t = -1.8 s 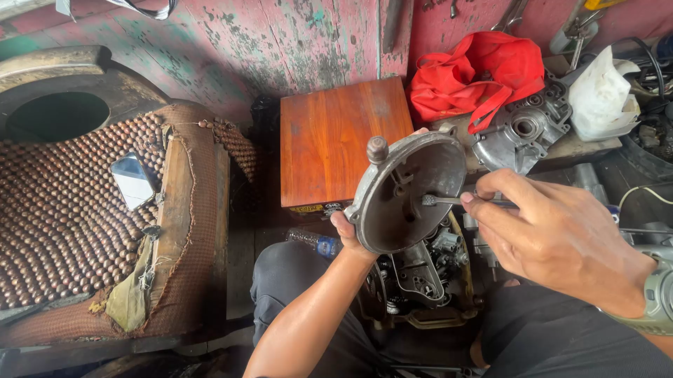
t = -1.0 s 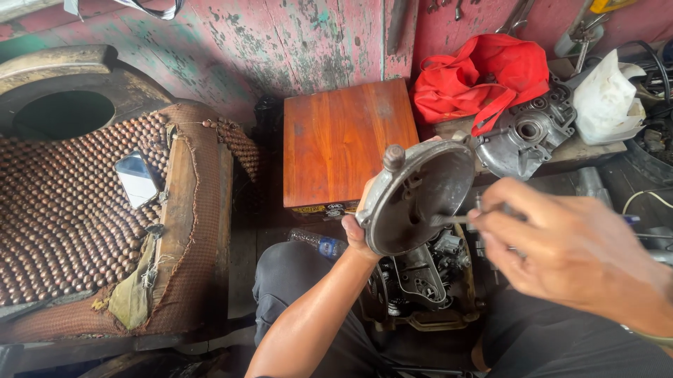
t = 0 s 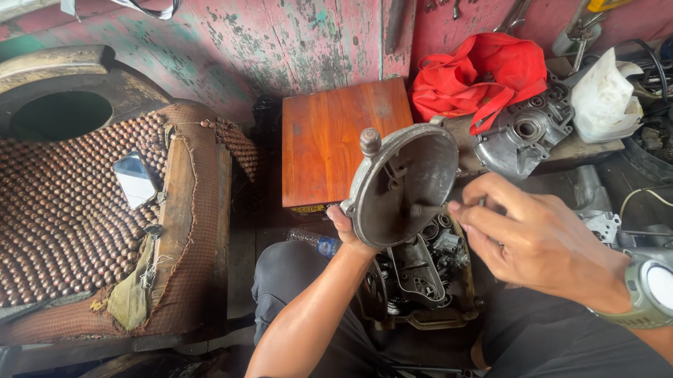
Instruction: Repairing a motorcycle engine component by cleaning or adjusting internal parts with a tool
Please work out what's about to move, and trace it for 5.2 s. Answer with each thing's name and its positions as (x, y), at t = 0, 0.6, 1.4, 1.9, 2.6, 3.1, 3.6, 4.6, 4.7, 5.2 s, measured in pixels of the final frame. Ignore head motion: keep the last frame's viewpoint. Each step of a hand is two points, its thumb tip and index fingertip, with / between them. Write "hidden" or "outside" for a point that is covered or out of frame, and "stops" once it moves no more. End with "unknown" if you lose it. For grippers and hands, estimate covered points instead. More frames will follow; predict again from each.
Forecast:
round gray metal engine cover: (403, 186) (374, 162) (370, 162) (366, 161) (374, 168) (386, 175) (392, 171) (418, 183) (420, 184) (427, 190)
blue-handled toothbrush: (484, 208) (497, 192) (467, 211) (462, 219) (466, 205) (462, 239) (495, 194) (485, 194) (494, 192) (489, 200)
left hand: (327, 194)/(373, 150) (321, 179)/(357, 128) (304, 181)/(353, 129) (297, 177)/(354, 126) (304, 174)/(374, 122) (301, 176)/(378, 124) (315, 164)/(402, 118) (365, 151)/(434, 152) (368, 148)/(433, 154) (389, 150)/(439, 168)
right hand: (466, 221)/(466, 223) (477, 203)/(477, 204) (449, 231)/(465, 236) (456, 237)/(470, 241) (462, 216)/(475, 220) (460, 255)/(462, 257) (474, 215)/(487, 220) (466, 219)/(480, 217) (474, 218)/(493, 216) (470, 224)/(491, 231)

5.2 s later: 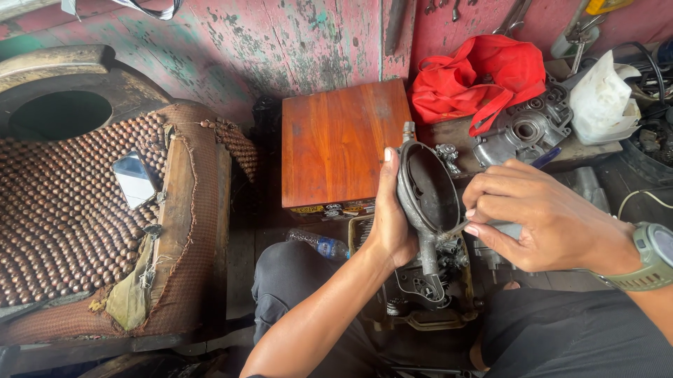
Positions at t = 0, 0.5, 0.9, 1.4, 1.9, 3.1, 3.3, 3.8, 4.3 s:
round gray metal engine cover: (427, 191) (427, 194) (429, 196) (431, 197) (452, 209) (467, 214) (466, 216) (460, 222) (425, 217)
blue-handled toothbrush: (489, 202) (494, 202) (496, 206) (494, 200) (513, 181) (527, 182) (538, 164) (541, 165) (552, 160)
left hand: (389, 152)/(438, 169) (382, 150)/(438, 171) (387, 152)/(436, 167) (399, 156)/(455, 164) (433, 176)/(464, 168) (436, 224)/(475, 160) (428, 223)/(474, 155) (409, 229)/(472, 157) (351, 200)/(395, 187)
right hand: (470, 226)/(491, 232) (471, 222)/(492, 229) (478, 229)/(490, 233) (471, 225)/(487, 228) (487, 198)/(509, 198) (498, 197)/(516, 196) (514, 176)/(528, 174) (515, 173)/(509, 162) (530, 170)/(538, 165)

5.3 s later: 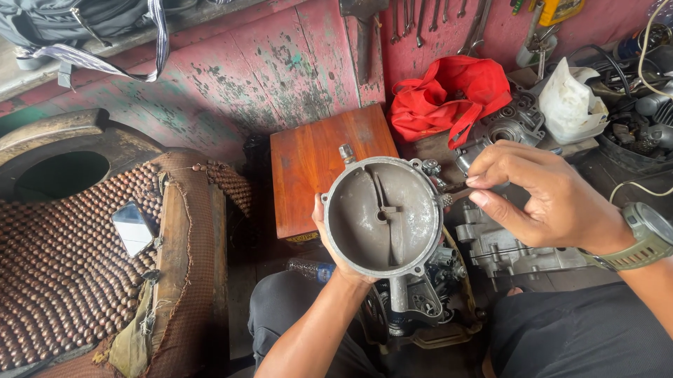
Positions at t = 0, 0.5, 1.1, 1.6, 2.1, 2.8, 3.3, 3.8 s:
round gray metal engine cover: (383, 217) (383, 208) (385, 206) (383, 205) stops
blue-handled toothbrush: (488, 182) (490, 174) (476, 174) (472, 184) (475, 179) (470, 184) (466, 193) (465, 199)
left hand: (314, 228)/(346, 215) (313, 227)/(346, 215) (310, 225)/(346, 213) (309, 222)/(347, 209) (311, 217)/(352, 205) (327, 186)/(388, 167) (322, 185)/(381, 167) (321, 188)/(382, 167)
right hand: (476, 197)/(482, 191) (479, 187)/(479, 181) (473, 179)/(462, 179) (466, 196)/(459, 195) (477, 183)/(462, 188) (472, 192)/(457, 196) (458, 203)/(451, 204) (451, 215)/(445, 213)

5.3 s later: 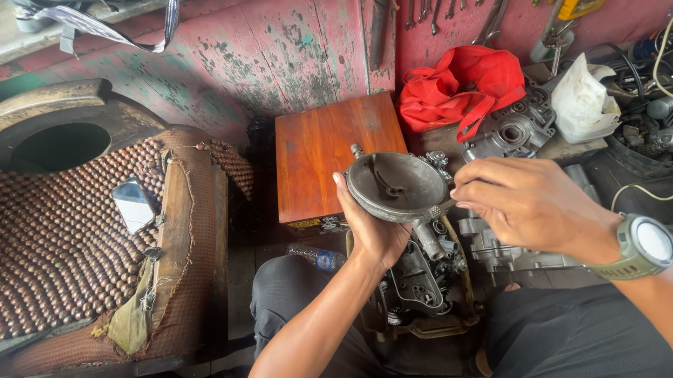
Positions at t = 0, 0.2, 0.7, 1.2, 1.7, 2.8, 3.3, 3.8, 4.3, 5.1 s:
round gray metal engine cover: (397, 189) (397, 189) (394, 188) (392, 188) (396, 190) (395, 186) (392, 185) (395, 186) (383, 184) (388, 186)
blue-handled toothbrush: (476, 190) (470, 192) (480, 188) (467, 200) (475, 199) (473, 198) (465, 199) (465, 209) (469, 200) (463, 200)
left hand: (336, 175)/(398, 157) (337, 173)/(398, 158) (332, 173)/(391, 153) (331, 174)/(390, 154) (335, 175)/(394, 158) (335, 172)/(394, 157) (332, 172)/(392, 151) (338, 175)/(395, 149) (324, 181)/(377, 142) (332, 183)/(382, 149)
right hand: (462, 200)/(465, 200) (462, 198)/(464, 202) (482, 195)/(476, 199) (456, 207)/(463, 212) (483, 202)/(472, 212) (453, 214)/(468, 208) (444, 220)/(444, 210) (436, 229)/(445, 220) (444, 218)/(450, 214) (432, 228)/(443, 221)

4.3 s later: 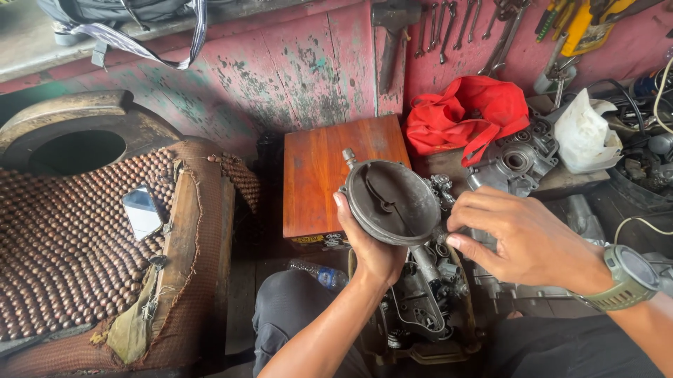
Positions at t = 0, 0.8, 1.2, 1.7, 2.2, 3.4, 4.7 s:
blue-handled toothbrush: (475, 225) (469, 224) (478, 214) (487, 204) (468, 219) (473, 211) (470, 215)
left hand: (335, 198)/(387, 164) (342, 201)/(392, 170) (339, 195)/(398, 170) (344, 193)/(402, 170) (335, 197)/(391, 170) (333, 202)/(381, 168) (330, 200)/(386, 170)
right hand: (450, 241)/(456, 237) (439, 250)/(449, 244) (448, 237)/(464, 234) (464, 219)/(463, 211) (456, 229)/(444, 234) (458, 220)/(448, 217) (460, 224)/(447, 230)

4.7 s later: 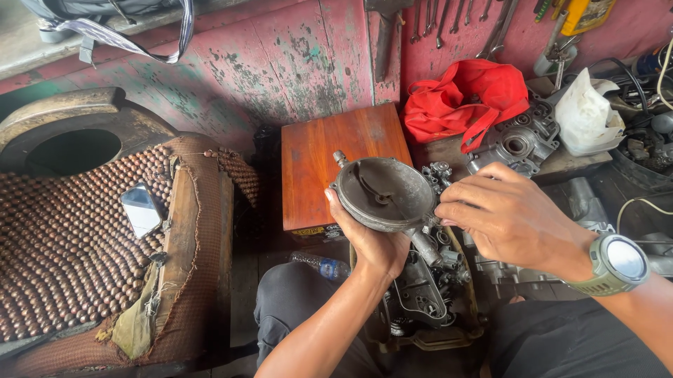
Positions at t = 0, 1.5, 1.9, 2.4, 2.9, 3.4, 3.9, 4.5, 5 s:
round gray metal engine cover: (386, 196) (392, 200) (396, 201) (402, 201) (404, 196) (417, 206) (430, 216) (431, 219) (435, 219)
blue-handled toothbrush: (467, 203) (465, 199) (459, 206) (496, 178) (515, 177) (499, 193) (501, 200) (500, 211) (510, 195)
left hand: (325, 192)/(381, 160) (335, 192)/(393, 170) (344, 192)/(399, 174) (345, 183)/(401, 162) (369, 180)/(406, 166) (415, 197)/(417, 156) (428, 228)/(430, 158) (430, 237)/(433, 160) (440, 243)/(432, 161)
right hand: (457, 212)/(444, 218) (462, 213)/(440, 225) (449, 213)/(433, 223) (477, 189)/(476, 180) (495, 177)/(492, 169) (476, 198)/(469, 179) (480, 203)/(467, 190) (481, 221)/(470, 205) (490, 196)/(480, 184)

